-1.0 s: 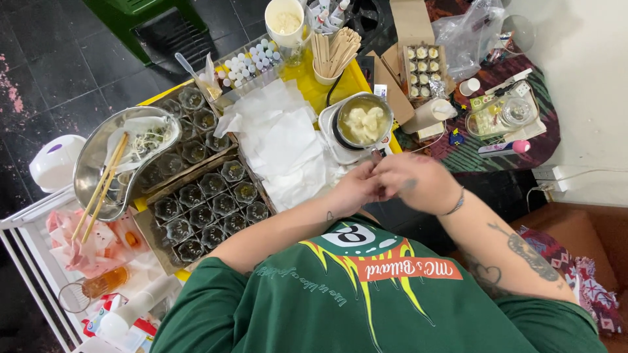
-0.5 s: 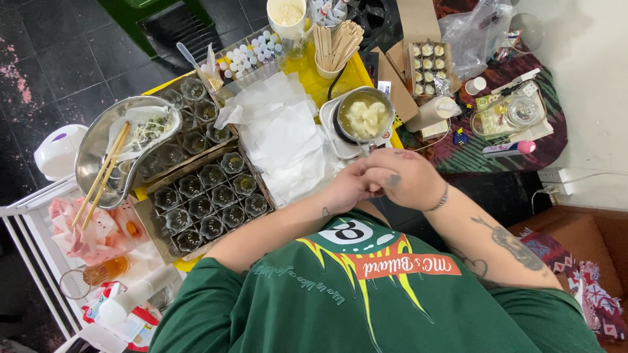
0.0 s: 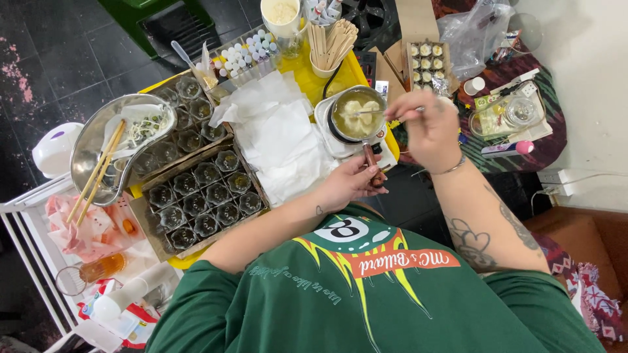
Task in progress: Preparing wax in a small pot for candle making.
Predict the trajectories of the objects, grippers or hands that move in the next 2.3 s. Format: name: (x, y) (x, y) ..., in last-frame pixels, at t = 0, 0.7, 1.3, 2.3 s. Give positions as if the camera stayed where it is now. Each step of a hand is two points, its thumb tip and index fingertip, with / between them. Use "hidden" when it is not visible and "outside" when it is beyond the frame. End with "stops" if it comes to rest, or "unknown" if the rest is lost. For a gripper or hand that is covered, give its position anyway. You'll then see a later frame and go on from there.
thin metal stirring spoon: (387, 112) (398, 104) (376, 134) (347, 108)
left hand: (374, 167)/(382, 161) (367, 168)/(376, 160) (365, 164)/(374, 157) (341, 113)/(342, 109)
right hand: (402, 105)/(403, 109) (415, 95)/(408, 100) (384, 126)/(385, 130) (346, 118)/(346, 86)

